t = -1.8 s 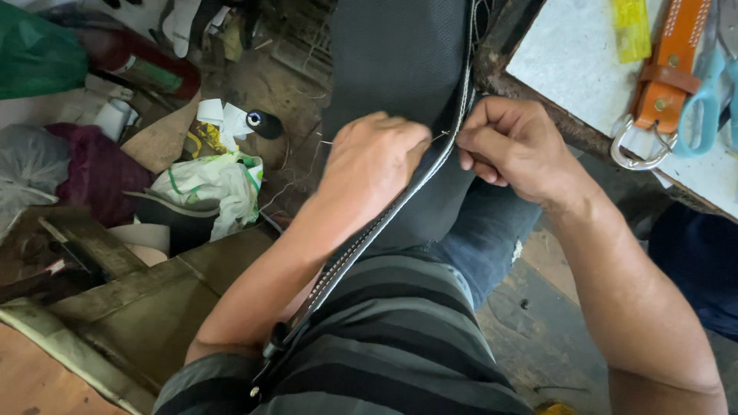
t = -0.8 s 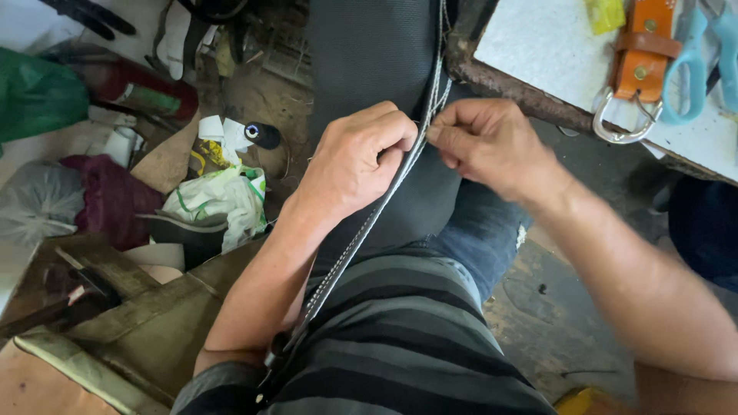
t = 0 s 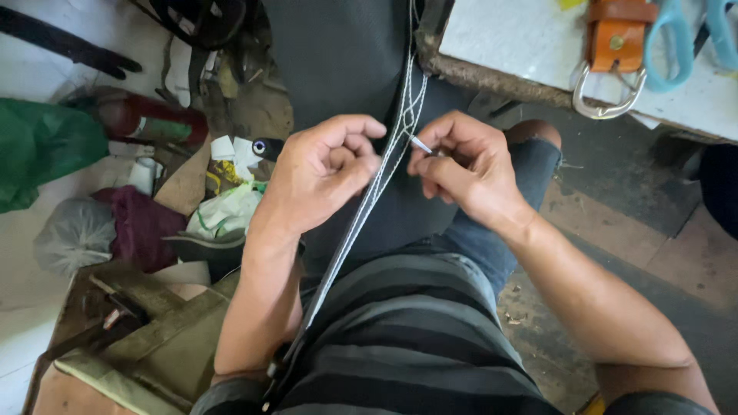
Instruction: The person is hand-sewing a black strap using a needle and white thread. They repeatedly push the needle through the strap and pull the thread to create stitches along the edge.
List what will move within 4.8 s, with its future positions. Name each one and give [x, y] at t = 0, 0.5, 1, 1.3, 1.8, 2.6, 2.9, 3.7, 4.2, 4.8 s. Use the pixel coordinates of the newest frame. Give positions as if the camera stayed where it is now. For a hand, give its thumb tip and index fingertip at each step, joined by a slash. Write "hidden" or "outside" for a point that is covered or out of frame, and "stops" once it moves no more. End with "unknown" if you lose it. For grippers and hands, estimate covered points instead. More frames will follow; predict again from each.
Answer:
stitching awl with brown handle: [423, 146] [421, 132] [428, 147] [404, 141] [409, 140] [421, 144] [408, 133] hidden hidden [420, 159]
left hand: [373, 168]/[380, 137] [378, 174]/[382, 137] [376, 174]/[378, 136] [374, 172]/[376, 135] [374, 174]/[379, 136] [359, 158]/[365, 154] [377, 136]/[380, 126] [381, 140]/[389, 135] [376, 145]/[384, 142] [375, 173]/[380, 141]
right hand: [417, 161]/[414, 151] [427, 145]/[417, 139] [434, 158]/[430, 143] [420, 141]/[403, 138] [419, 145]/[402, 141] [424, 147]/[420, 128] [416, 139]/[410, 148] [408, 138]/[408, 144] [403, 135]/[402, 139] [413, 165]/[401, 158]

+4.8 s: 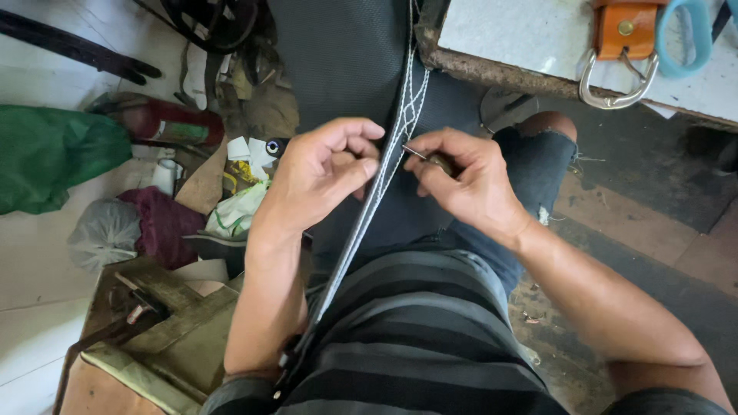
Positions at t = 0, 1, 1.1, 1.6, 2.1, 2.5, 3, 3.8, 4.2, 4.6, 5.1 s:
stitching awl with brown handle: [422, 156] [417, 143] [416, 141] [426, 142] [425, 141] [407, 136] hidden hidden [410, 178] [417, 150] [408, 146]
left hand: [375, 170]/[381, 138] [379, 178]/[385, 135] [381, 179]/[387, 136] [393, 176]/[396, 136] [360, 150]/[365, 151] [364, 147]/[371, 137] [371, 159]/[370, 170] [380, 150]/[391, 147] [381, 144]/[384, 130] [383, 178]/[381, 141] [390, 187]/[386, 138]
right hand: [415, 161]/[403, 155] [429, 148]/[408, 147] [430, 146]/[407, 147] [420, 144]/[417, 135] [421, 144]/[418, 124] [416, 142]/[410, 148] [407, 139]/[406, 148] [409, 138]/[408, 147] [402, 182]/[396, 172] [421, 159]/[412, 148] [419, 149]/[402, 147]

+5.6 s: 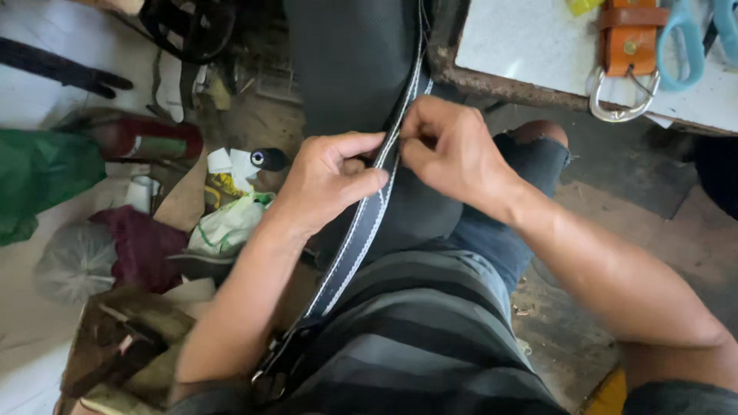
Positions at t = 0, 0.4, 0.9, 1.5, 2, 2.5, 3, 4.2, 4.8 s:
black strap with white stitching: [379, 190] [390, 194] [382, 200] [389, 200] [384, 201] [380, 201] [378, 201] [364, 205] [380, 205]
stitching awl with brown handle: [412, 138] [423, 136] [412, 143] [412, 146] [413, 159] [414, 171] [415, 183] hidden hidden
left hand: [381, 186]/[386, 141] [396, 155]/[411, 152] [353, 122]/[337, 74] [377, 162]/[384, 169] [367, 151]/[373, 139] [377, 156]/[380, 161] [377, 155]/[384, 148] [381, 189]/[391, 144] [355, 166]/[371, 160]
right hand: [411, 143]/[408, 144] [427, 142]/[425, 138] [418, 145]/[420, 134] [418, 146]/[423, 145] [412, 156]/[411, 159] [411, 147]/[414, 155] [410, 189]/[410, 176] [402, 154]/[405, 159] [409, 155]/[412, 170]

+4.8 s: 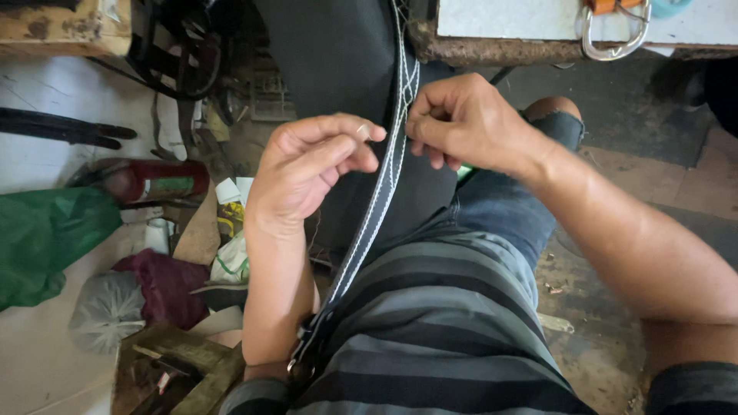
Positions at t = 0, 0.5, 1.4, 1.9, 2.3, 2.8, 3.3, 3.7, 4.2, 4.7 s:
left hand: [353, 144]/[368, 134] [369, 147]/[375, 151] [389, 169]/[387, 139] [397, 171]/[393, 135] [387, 167]/[387, 138] [340, 163]/[349, 155] [377, 151]/[383, 152] [378, 155]/[379, 156] [370, 168]/[378, 140] [401, 189]/[392, 140]
right hand: [407, 128]/[413, 141] [415, 129]/[416, 138] [426, 154]/[412, 145] [422, 140]/[407, 140] [402, 138]/[408, 138] [424, 136]/[418, 141] [412, 133]/[419, 142] [408, 133]/[406, 130] [427, 159]/[414, 148] [421, 148]/[407, 143]

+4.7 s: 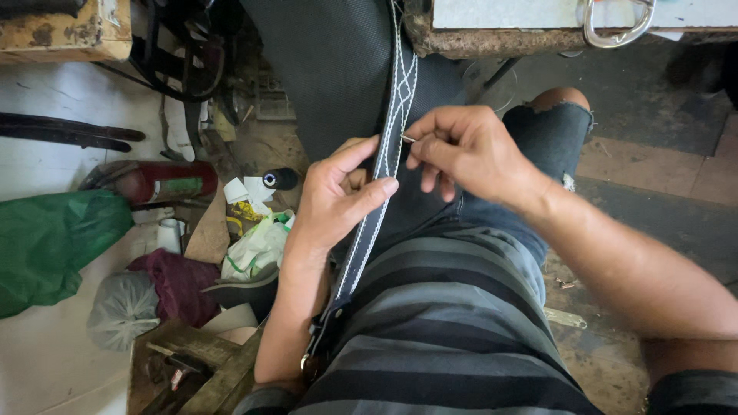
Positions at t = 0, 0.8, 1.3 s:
left hand: [398, 187]/[389, 138] [388, 187]/[384, 137] [344, 167]/[354, 162]

